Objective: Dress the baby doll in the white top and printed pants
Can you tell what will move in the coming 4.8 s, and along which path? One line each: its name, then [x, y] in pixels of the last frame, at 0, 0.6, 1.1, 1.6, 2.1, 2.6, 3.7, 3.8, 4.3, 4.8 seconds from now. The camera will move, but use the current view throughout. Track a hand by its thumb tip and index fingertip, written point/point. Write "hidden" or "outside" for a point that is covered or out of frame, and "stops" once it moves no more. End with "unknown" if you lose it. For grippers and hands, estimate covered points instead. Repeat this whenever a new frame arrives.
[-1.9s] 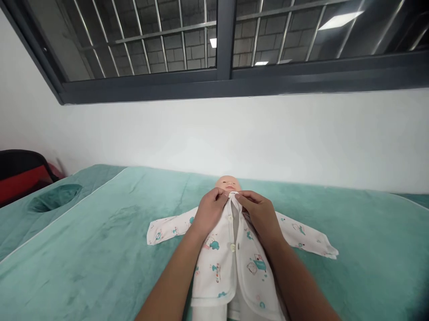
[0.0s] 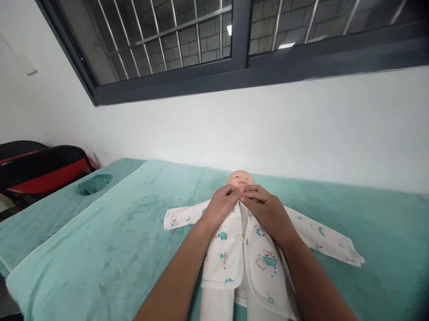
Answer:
white printed baby top: [244, 236] [244, 237] [245, 241] [242, 239] [244, 240] [245, 241] [252, 254] stops
printed baby pants: hidden hidden hidden outside outside outside outside outside [301, 294] outside
left hand: [242, 188]/[241, 198] [241, 190]/[242, 199] [243, 196]/[244, 199] [239, 195]/[244, 193] [239, 198]/[243, 204] [242, 195]/[243, 198] [241, 255]/[244, 249] [258, 309]/[261, 289] unknown
right hand: [243, 197]/[239, 200] [244, 200]/[244, 193] [243, 201]/[244, 192] [244, 197]/[245, 194] [249, 199]/[247, 202] [245, 198]/[246, 197] unknown

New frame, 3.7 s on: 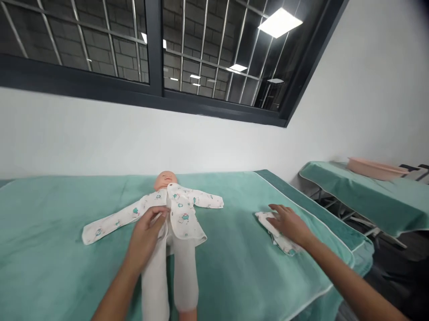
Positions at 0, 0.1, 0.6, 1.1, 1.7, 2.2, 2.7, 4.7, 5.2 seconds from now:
printed baby pants: [278, 232] [280, 236] [202, 228] [181, 290] [166, 269] [170, 264] [163, 281] [175, 315] outside
left hand: [167, 210]/[169, 209] [174, 221]/[177, 218] [250, 242]/[231, 229] unknown
right hand: [266, 218]/[265, 211] [274, 224]/[274, 224] [329, 272]/[286, 252] unknown

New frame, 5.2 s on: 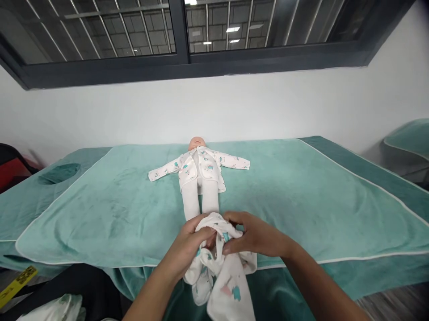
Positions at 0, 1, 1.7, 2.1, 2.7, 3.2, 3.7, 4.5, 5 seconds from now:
printed baby pants: [221, 263] [209, 258] [207, 234] [205, 217] [199, 213] [193, 211] [192, 213] [197, 227] [200, 242]
left hand: [216, 229]/[219, 230] [204, 234]/[206, 238] [202, 210]/[203, 208] [197, 198]/[201, 186] [198, 195]/[192, 199] [192, 175]/[191, 182] [179, 176]/[188, 175] [172, 211]/[179, 205] [178, 243]/[183, 239]
right hand: [229, 247]/[221, 230] [220, 237]/[222, 239] [219, 219]/[220, 209] [219, 206]/[220, 200] [226, 192]/[224, 190] [198, 194]/[195, 187] [190, 204]/[184, 193] [183, 210]/[188, 212] [190, 224]/[192, 218]

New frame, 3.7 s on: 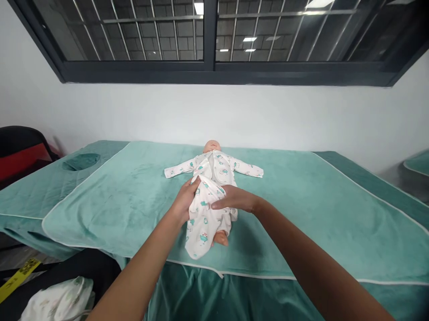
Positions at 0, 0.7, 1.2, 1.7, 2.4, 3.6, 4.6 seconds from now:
printed baby pants: [206, 214] [209, 228] [210, 244] [208, 233] [206, 229] [206, 211] [210, 213]
left hand: [203, 177]/[208, 177] [194, 209]/[198, 205] [195, 241]/[197, 238] [191, 223]/[191, 222] [189, 213]/[188, 208] [188, 194]/[187, 188] unknown
right hand: [213, 205]/[204, 194] [201, 209]/[205, 212] [205, 224]/[207, 219] [201, 215]/[205, 216] unknown

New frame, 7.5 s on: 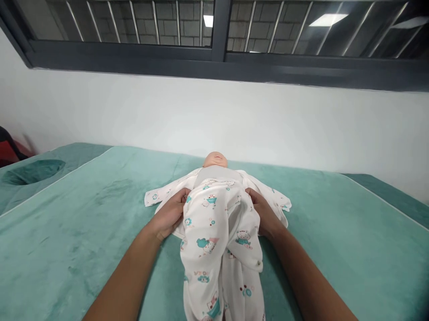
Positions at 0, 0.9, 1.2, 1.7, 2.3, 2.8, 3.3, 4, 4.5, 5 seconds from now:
printed baby pants: [220, 245] [215, 253] [215, 251] [217, 244] [220, 240] [215, 252] [218, 281] [226, 269] [232, 312] [226, 273]
left hand: [198, 204]/[197, 201] [197, 196]/[197, 195] [195, 183]/[191, 186] [198, 178]/[199, 179] [192, 180]/[197, 179] [176, 237]/[184, 234] outside outside outside [205, 254]/[197, 258]
right hand: [239, 203]/[248, 203] [240, 199]/[238, 195] [239, 193]/[235, 194] [236, 175]/[236, 184] [227, 170]/[229, 179] [234, 294]/[232, 297] outside outside outside [232, 186]/[230, 182]

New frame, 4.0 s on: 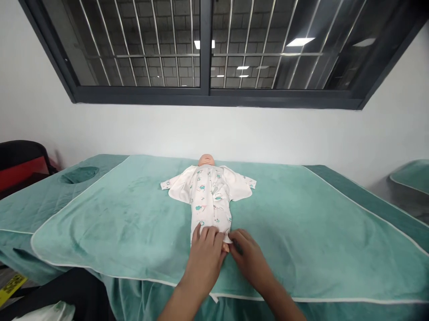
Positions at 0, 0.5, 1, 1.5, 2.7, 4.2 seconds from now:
printed baby pants: [210, 203] [213, 216] [214, 216] [213, 214] [212, 217] [209, 220]
left hand: [222, 249]/[227, 240] [215, 261]/[221, 266] [201, 201]/[197, 205] [182, 198]/[183, 197] [194, 204]/[196, 205] [206, 163]/[205, 167]
right hand: [233, 245]/[229, 248] [242, 274]/[238, 280] [215, 170]/[215, 169] [212, 166]/[212, 167] [224, 209]/[218, 206] [211, 166]/[215, 169]

